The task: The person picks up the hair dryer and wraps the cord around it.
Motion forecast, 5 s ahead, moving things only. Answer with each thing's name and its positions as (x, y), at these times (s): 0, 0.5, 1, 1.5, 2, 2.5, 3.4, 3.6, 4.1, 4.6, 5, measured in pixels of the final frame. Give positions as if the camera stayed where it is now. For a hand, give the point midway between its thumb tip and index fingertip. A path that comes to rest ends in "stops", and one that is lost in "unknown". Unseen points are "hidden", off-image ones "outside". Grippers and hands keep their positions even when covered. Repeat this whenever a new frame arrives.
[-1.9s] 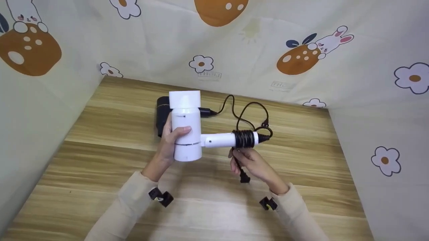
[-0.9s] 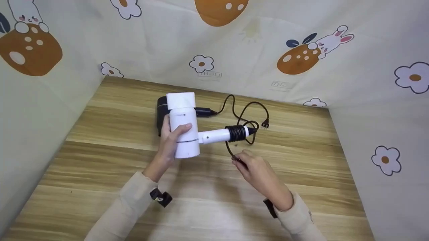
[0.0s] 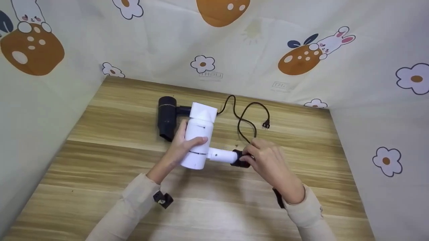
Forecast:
white hair dryer: (204, 147) (205, 151) (204, 151) (206, 150) (213, 148) (223, 137) (289, 126) (290, 126) (293, 126) stops
left hand: (198, 132) (200, 134) (198, 133) (201, 132) (213, 133) (208, 122) (196, 135) (195, 138) (197, 141) (198, 142) (182, 122)
right hand: (240, 158) (236, 160) (238, 158) (234, 160) (224, 170) (229, 160) (284, 136) (285, 136) (285, 138) (285, 138) (290, 134)

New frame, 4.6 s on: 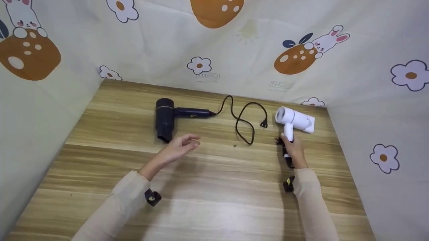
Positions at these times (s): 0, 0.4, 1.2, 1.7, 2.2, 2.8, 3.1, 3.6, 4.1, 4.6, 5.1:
black hair dryer: (170, 116) (170, 116) (170, 116) (170, 118) (176, 117) (186, 130) (186, 136) (191, 139) (194, 138) (188, 136) (192, 140)
left hand: (196, 143) (180, 123) (160, 113) (161, 119) (166, 121) (175, 131) (178, 135) (184, 138) (187, 136) (182, 132) (184, 135)
right hand: (283, 137) (288, 133) (247, 144) (242, 151) (243, 149) (255, 136) (258, 135) (263, 127) (235, 145) (238, 147) (250, 145)

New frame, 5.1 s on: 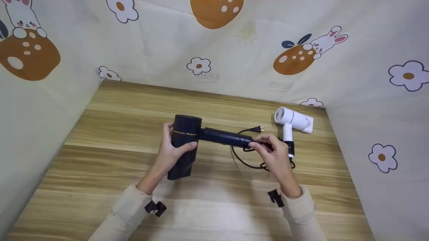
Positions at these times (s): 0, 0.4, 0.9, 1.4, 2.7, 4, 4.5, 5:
right hand: (250, 144) (255, 143) (251, 139) (234, 147) (252, 148) (251, 145) (240, 149) (235, 153)

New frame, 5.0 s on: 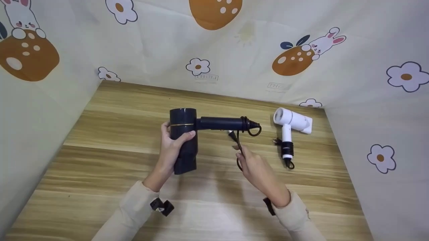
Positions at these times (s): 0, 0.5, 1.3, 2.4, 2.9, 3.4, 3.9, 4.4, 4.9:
black hair dryer: (190, 132) (188, 133) (197, 141) (196, 137) (190, 132) (189, 130) (188, 131) (192, 137) (197, 142)
left hand: (182, 128) (181, 129) (190, 137) (187, 135) (181, 130) (180, 128) (180, 127) (185, 133) (192, 139)
right hand: (234, 153) (238, 155) (256, 141) unknown

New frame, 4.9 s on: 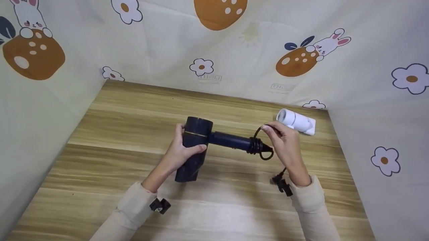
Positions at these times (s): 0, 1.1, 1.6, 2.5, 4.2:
black hair dryer: (200, 142) (197, 134) (194, 132) (198, 139) (203, 139)
left hand: (195, 138) (189, 130) (186, 128) (191, 135) (194, 136)

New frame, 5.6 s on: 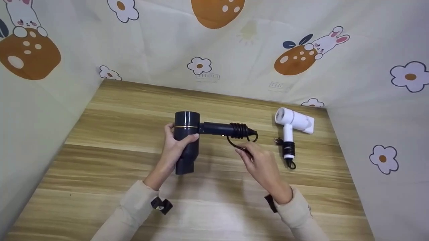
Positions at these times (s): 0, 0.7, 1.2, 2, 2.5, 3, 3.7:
black hair dryer: (193, 135) (202, 145) (204, 147) (204, 145) (208, 148) (247, 128) (261, 121)
left hand: (185, 131) (196, 141) (198, 142) (197, 141) (205, 141) stops
right hand: (234, 151) (246, 143) (247, 144) (243, 148) (235, 161) (251, 147) (265, 135)

